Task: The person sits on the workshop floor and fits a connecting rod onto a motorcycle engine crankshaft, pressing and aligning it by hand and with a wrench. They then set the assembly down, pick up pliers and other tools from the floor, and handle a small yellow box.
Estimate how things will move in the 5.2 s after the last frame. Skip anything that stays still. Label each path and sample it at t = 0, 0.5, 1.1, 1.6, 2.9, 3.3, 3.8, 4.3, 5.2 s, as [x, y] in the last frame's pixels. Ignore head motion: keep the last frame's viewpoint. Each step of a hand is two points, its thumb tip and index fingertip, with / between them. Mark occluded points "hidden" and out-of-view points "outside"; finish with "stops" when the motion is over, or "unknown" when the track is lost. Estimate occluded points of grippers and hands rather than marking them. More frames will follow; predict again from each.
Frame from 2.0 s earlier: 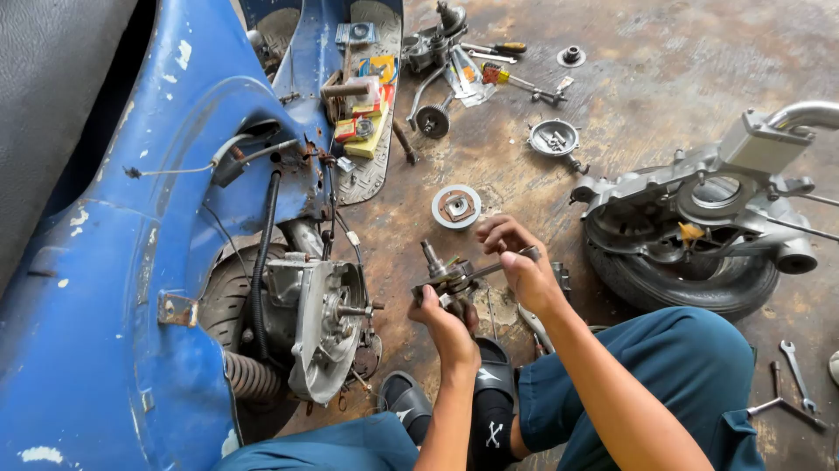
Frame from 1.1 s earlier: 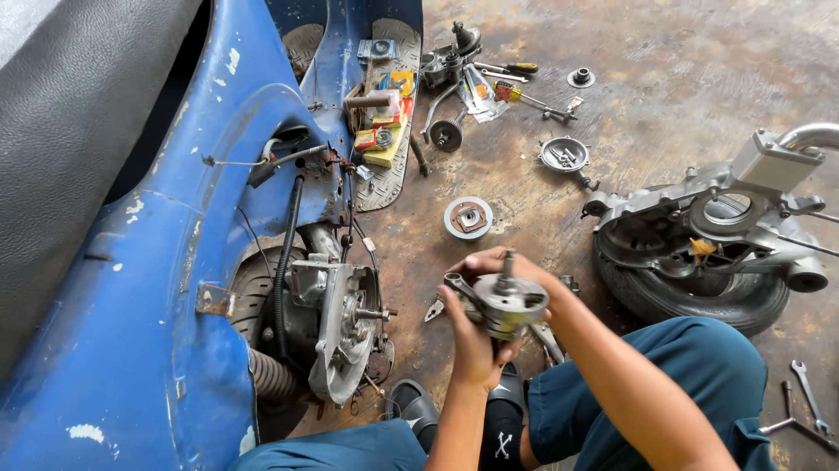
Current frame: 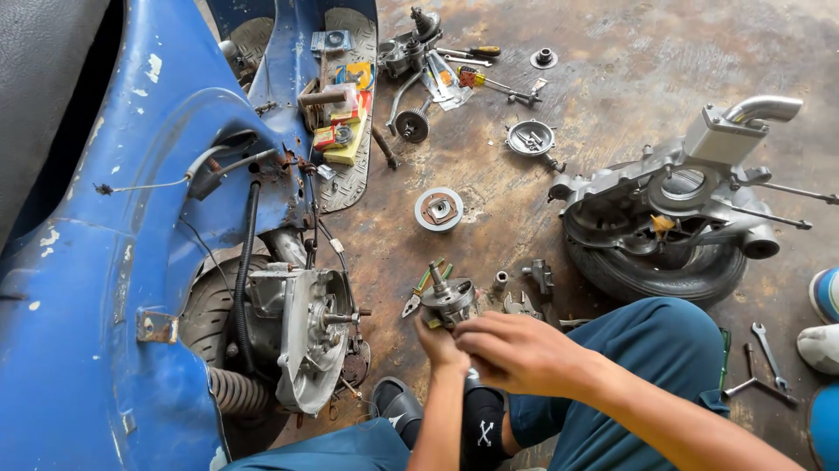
metal crankshaft with connecting rod: [450, 304] [496, 315] [497, 305] [452, 291] [499, 315] [449, 297] [495, 323] [470, 303] [470, 298]
left hand: [417, 302]/[437, 302] [448, 295]/[473, 287] [442, 300]/[474, 286] [408, 283]/[439, 290] [442, 295]/[478, 302] [402, 297]/[431, 309] [446, 294]/[475, 316] [422, 296]/[454, 306] [429, 298]/[453, 310]
right hand: [473, 353]/[456, 341] [508, 270]/[504, 260] [448, 300]/[444, 292] [536, 347]/[531, 333] [460, 270]/[456, 269] [497, 361]/[506, 349] [502, 254]/[511, 286] [479, 385]/[489, 374] [450, 379]/[470, 373]

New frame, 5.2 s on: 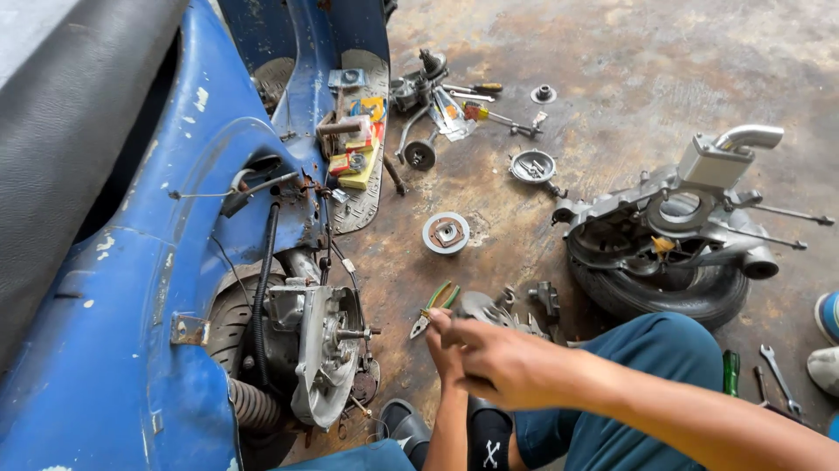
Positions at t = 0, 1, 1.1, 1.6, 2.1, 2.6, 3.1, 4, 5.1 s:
metal crankshaft with connecting rod: [475, 311] [483, 324] [498, 341] [459, 313] [504, 339] [455, 312] [505, 336] [507, 342] [477, 308]
left hand: [434, 313]/[458, 324] [458, 303]/[470, 317] [468, 316]/[472, 329] [419, 313]/[443, 321] [467, 311]/[481, 329] [428, 309]/[441, 299] [447, 312]/[482, 327] [464, 311]/[481, 328] [435, 314]/[463, 321]
right hand: [457, 388]/[476, 383] [469, 310]/[473, 264] [451, 298]/[455, 298] [507, 369]/[504, 354] [490, 305]/[470, 292] [536, 372]/[528, 355] [466, 297]/[458, 287] [495, 291]/[488, 288] [474, 368]/[479, 355]

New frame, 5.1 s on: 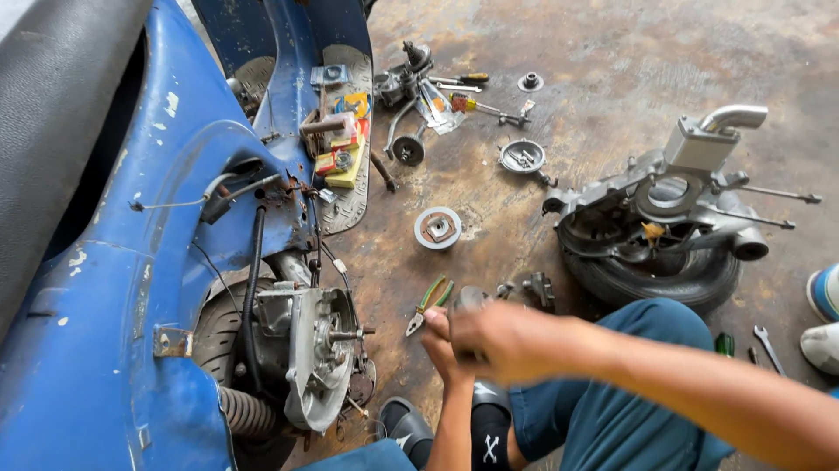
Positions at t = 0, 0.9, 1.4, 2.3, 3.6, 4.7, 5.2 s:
metal crankshaft with connecting rod: [469, 306] [481, 305] [459, 319] [446, 318] [479, 332] [504, 347] [491, 348]
left hand: [428, 313]/[457, 319] [447, 307]/[466, 321] [461, 312]/[417, 299] [390, 309]/[424, 320] [433, 304]/[460, 328] [470, 307]/[488, 332] [448, 311]/[472, 331]
right hand: [467, 368]/[471, 355] [470, 367]/[469, 356] [522, 291]/[528, 283] [564, 334]/[526, 331] [566, 441]/[535, 439] [534, 330]/[510, 333] [569, 331]/[523, 314]

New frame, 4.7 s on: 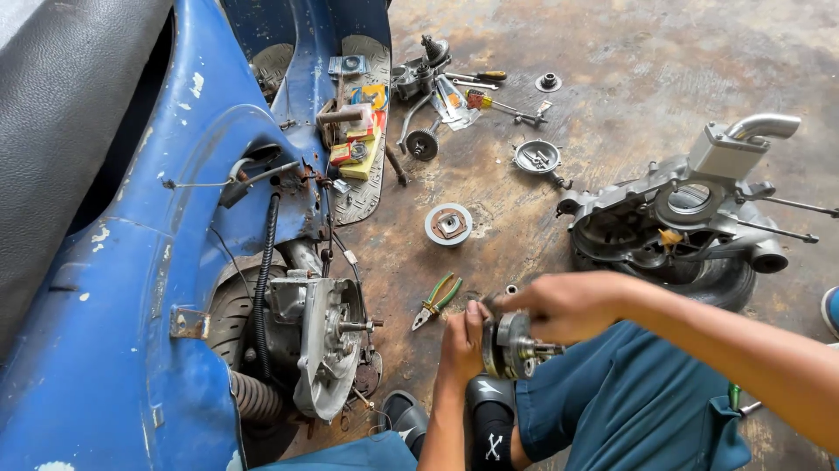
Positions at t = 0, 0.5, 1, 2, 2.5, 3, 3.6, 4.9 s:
metal crankshaft with connecting rod: [509, 345] [494, 347] [474, 335] [491, 334] [499, 347] [497, 349] [490, 346] [499, 351]
left hand: [475, 305]/[491, 331] [453, 307]/[476, 329] [426, 300]/[453, 326] [452, 303]/[475, 330] [461, 306]/[481, 333] [459, 308]/[476, 334] [450, 303]/[470, 333] [462, 306]/[479, 330]
right hand: [540, 330]/[516, 331] [573, 332]/[527, 314] [580, 386]/[549, 381] [530, 397]/[521, 386] [538, 330]/[480, 314] [546, 309]/[498, 300] [536, 312]/[503, 311] [529, 329]/[488, 324]

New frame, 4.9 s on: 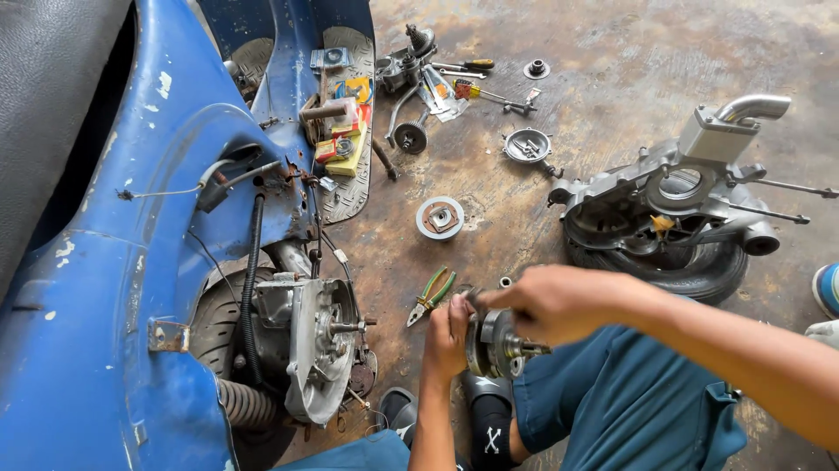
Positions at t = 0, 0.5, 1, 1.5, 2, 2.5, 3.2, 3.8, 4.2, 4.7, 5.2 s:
metal crankshaft with connecting rod: [496, 343] [497, 343] [487, 342] [481, 339] [484, 334] [482, 335] [477, 334] [482, 339] [486, 334] stops
left hand: [457, 299]/[475, 323] [460, 295]/[482, 325] [452, 300]/[467, 319] [444, 294]/[462, 320] [444, 295]/[465, 320] [442, 295]/[463, 323] [441, 294]/[457, 323] [447, 300]/[462, 323] [444, 297]/[466, 320] stops
right hand: [525, 321]/[484, 317] [540, 312]/[499, 296] [547, 308]/[508, 302] [571, 376]/[562, 373] [567, 433]/[546, 429] [544, 451]/[500, 447] [578, 377]/[584, 380] [568, 359]/[552, 353] [551, 440]/[515, 441] [543, 417]/[472, 414] [527, 353]/[461, 340]

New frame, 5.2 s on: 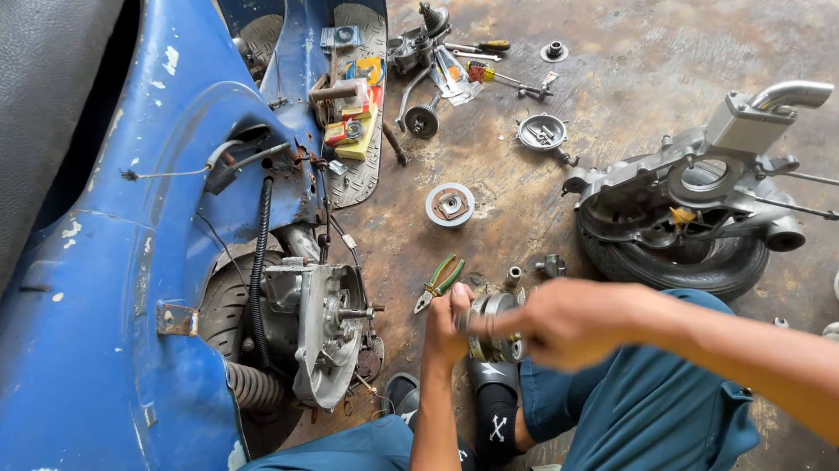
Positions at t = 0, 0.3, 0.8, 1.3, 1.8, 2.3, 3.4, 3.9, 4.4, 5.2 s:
metal crankshaft with connecting rod: [493, 327] [489, 322] [488, 314] [471, 295] [510, 313] [507, 328] hidden hidden [499, 310] [470, 316]
left hand: [456, 287]/[476, 312] [454, 286]/[467, 305] [455, 277]/[458, 305] [435, 275]/[468, 281] [464, 279]/[521, 318] [480, 286]/[516, 303] [553, 283]/[533, 238] [562, 321]/[528, 252] [392, 237]/[439, 247] [431, 316]/[452, 294]
right hand: [533, 351]/[466, 334] [513, 421]/[475, 394] [529, 422]/[466, 410] [540, 386]/[544, 380] [546, 309]/[554, 341] [543, 285]/[521, 301] [451, 333]/[461, 345] [440, 322]/[446, 331] [501, 258]/[506, 300] [520, 284]/[500, 292]

